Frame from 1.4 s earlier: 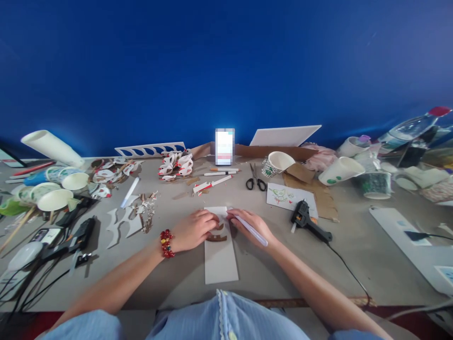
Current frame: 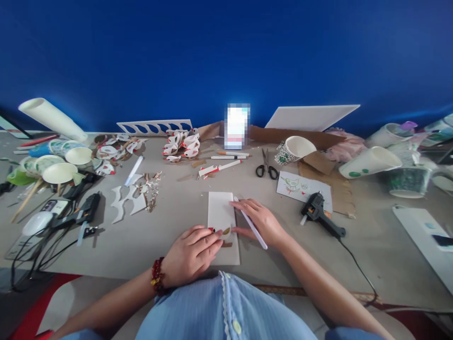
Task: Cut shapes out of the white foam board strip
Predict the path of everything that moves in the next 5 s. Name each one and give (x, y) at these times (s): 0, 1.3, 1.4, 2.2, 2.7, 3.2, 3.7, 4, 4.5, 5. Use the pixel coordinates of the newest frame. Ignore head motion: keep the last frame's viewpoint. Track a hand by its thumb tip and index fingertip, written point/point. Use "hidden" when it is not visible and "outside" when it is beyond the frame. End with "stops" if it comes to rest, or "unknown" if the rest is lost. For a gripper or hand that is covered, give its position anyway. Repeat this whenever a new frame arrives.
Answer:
left hand: (213, 252)/(225, 243) (206, 232)/(213, 229) (208, 231)/(215, 228) (211, 232)/(215, 226) (213, 233)/(217, 226) (211, 232)/(217, 226) (213, 232)/(218, 230) (211, 230)/(216, 237) (213, 235)/(213, 238) (210, 238)/(216, 237)

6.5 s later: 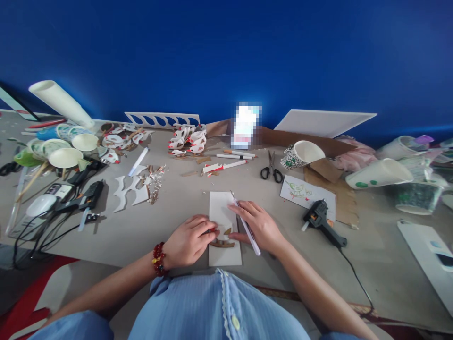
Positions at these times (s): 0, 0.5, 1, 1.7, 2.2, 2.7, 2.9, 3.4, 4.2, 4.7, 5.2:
lavender pen: (247, 229) (247, 228) (247, 228) (248, 228) (247, 227) (251, 229) (250, 228) (247, 214) (248, 172) (242, 176) (236, 178)
small brown and white cardboard template: (223, 236) (223, 237) (224, 238) (224, 238) (227, 238) (227, 237) (227, 237) (224, 216) (223, 208) stops
white foam board strip: (224, 228) (224, 228) (224, 228) (224, 228) (224, 228) (225, 227) (224, 227) (223, 208) (222, 200) stops
left hand: (209, 240)/(218, 237) (209, 240)/(219, 236) (210, 241)/(219, 238) (211, 240)/(217, 238) (216, 249)/(229, 245) (222, 267)/(228, 243) (222, 267)/(228, 243) (219, 241)/(227, 220) (220, 234)/(225, 212) stops
right hand: (230, 234)/(229, 207) (231, 235)/(229, 207) (231, 237)/(230, 208) (231, 236)/(230, 208) (231, 236)/(230, 208) (235, 240)/(230, 210) (238, 242)/(231, 210) (233, 221)/(230, 194) (233, 180)/(232, 182) (226, 184)/(226, 184) (222, 187)/(224, 188)

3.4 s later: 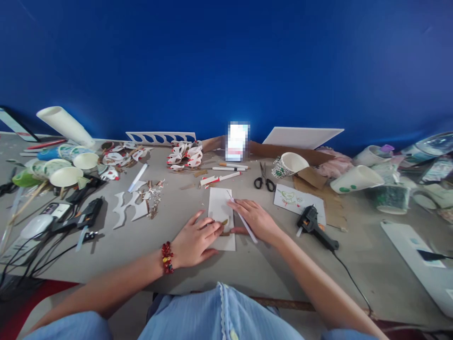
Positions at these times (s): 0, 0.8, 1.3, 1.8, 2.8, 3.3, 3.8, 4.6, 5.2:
lavender pen: (245, 223) (243, 183) (237, 187) (232, 188) (231, 191) (233, 191) (239, 196) (248, 203) (246, 196)
left hand: (219, 252)/(226, 230) (220, 244)/(224, 222) (222, 243)/(224, 223) (221, 242)/(224, 223) (221, 242)/(224, 224) (221, 243)/(224, 224) (221, 242)/(224, 224) (221, 242)/(224, 223) (222, 247)/(225, 224)
right hand: (232, 231)/(227, 204) (230, 191)/(228, 193) (223, 195)/(223, 195) (220, 197)/(222, 199) (220, 200)/(221, 201) (222, 199)/(223, 201) (225, 201)/(227, 205) (233, 205)/(233, 208) (232, 202)/(233, 205)

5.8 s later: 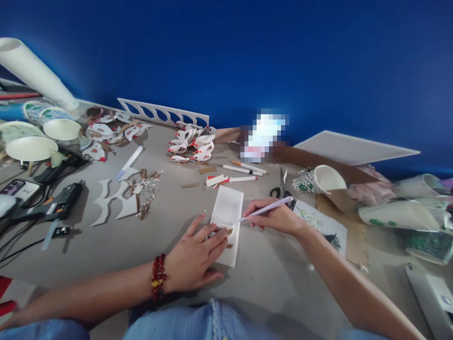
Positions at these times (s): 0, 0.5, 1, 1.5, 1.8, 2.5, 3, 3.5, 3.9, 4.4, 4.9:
lavender pen: (264, 210) (269, 209) (302, 239) (244, 278) (237, 279) (230, 281) (228, 281) (231, 285) (235, 291) (237, 267) (281, 239)
left hand: (224, 276)/(229, 244) (224, 277)/(229, 243) (209, 245)/(236, 228) (215, 222)/(240, 214) (216, 222)/(238, 219) (216, 221)/(236, 216) (216, 222)/(236, 217) (215, 221)/(235, 217) (214, 222)/(235, 218) (216, 225)/(233, 223) (218, 233)/(221, 241)
right hand: (247, 220)/(245, 219) (251, 220)/(249, 219) (275, 230)/(266, 226) (227, 256)/(220, 250) (222, 254)/(215, 246) (219, 253)/(212, 248) (218, 251)/(213, 250) (222, 255)/(214, 252) (225, 258)/(216, 255) (224, 251)/(218, 251) (253, 246)/(250, 243)

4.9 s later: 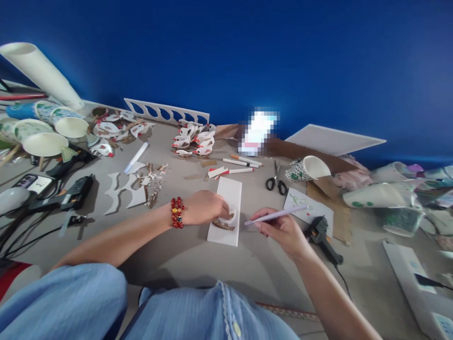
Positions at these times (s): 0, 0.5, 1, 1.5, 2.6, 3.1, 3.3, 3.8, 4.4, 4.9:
lavender pen: (277, 214) (260, 214) (261, 213) (262, 215) (265, 217) (266, 217) (264, 218) (261, 215) (259, 211) (257, 209)
left hand: (221, 215)/(225, 223) (228, 220)/(229, 224) (227, 219)/(231, 224) (225, 219)/(230, 223) (220, 216)/(232, 224) (221, 217)/(231, 224) (221, 216)/(231, 224) (226, 220)/(230, 225) (224, 220)/(234, 227) (223, 219)/(236, 226)
right hand: (254, 222)/(251, 222) (246, 219)/(242, 221) (246, 217)/(242, 220) (246, 218)/(242, 220) (248, 218)/(243, 220) (248, 218)/(244, 221) (249, 219)/(245, 220) (246, 219)/(241, 221) (246, 216)/(242, 219) (247, 216)/(242, 217)

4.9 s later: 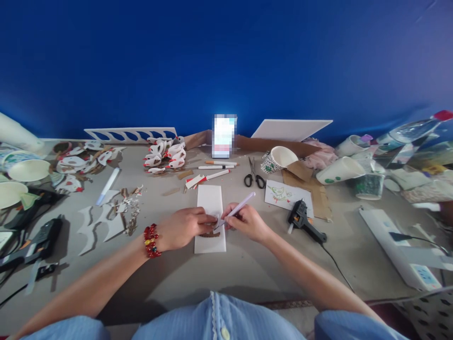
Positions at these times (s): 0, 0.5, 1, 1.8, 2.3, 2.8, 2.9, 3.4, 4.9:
lavender pen: (236, 210) (234, 206) (237, 210) (237, 204) (233, 201) (230, 196) (229, 196) (227, 192) (259, 213)
right hand: (227, 219)/(223, 221) (224, 218)/(222, 221) (227, 220)/(224, 220) (228, 216)/(225, 216) (227, 213)/(223, 213) (225, 209)/(223, 211) (225, 209)/(222, 211) (224, 205)/(222, 207) (241, 206)/(234, 201)

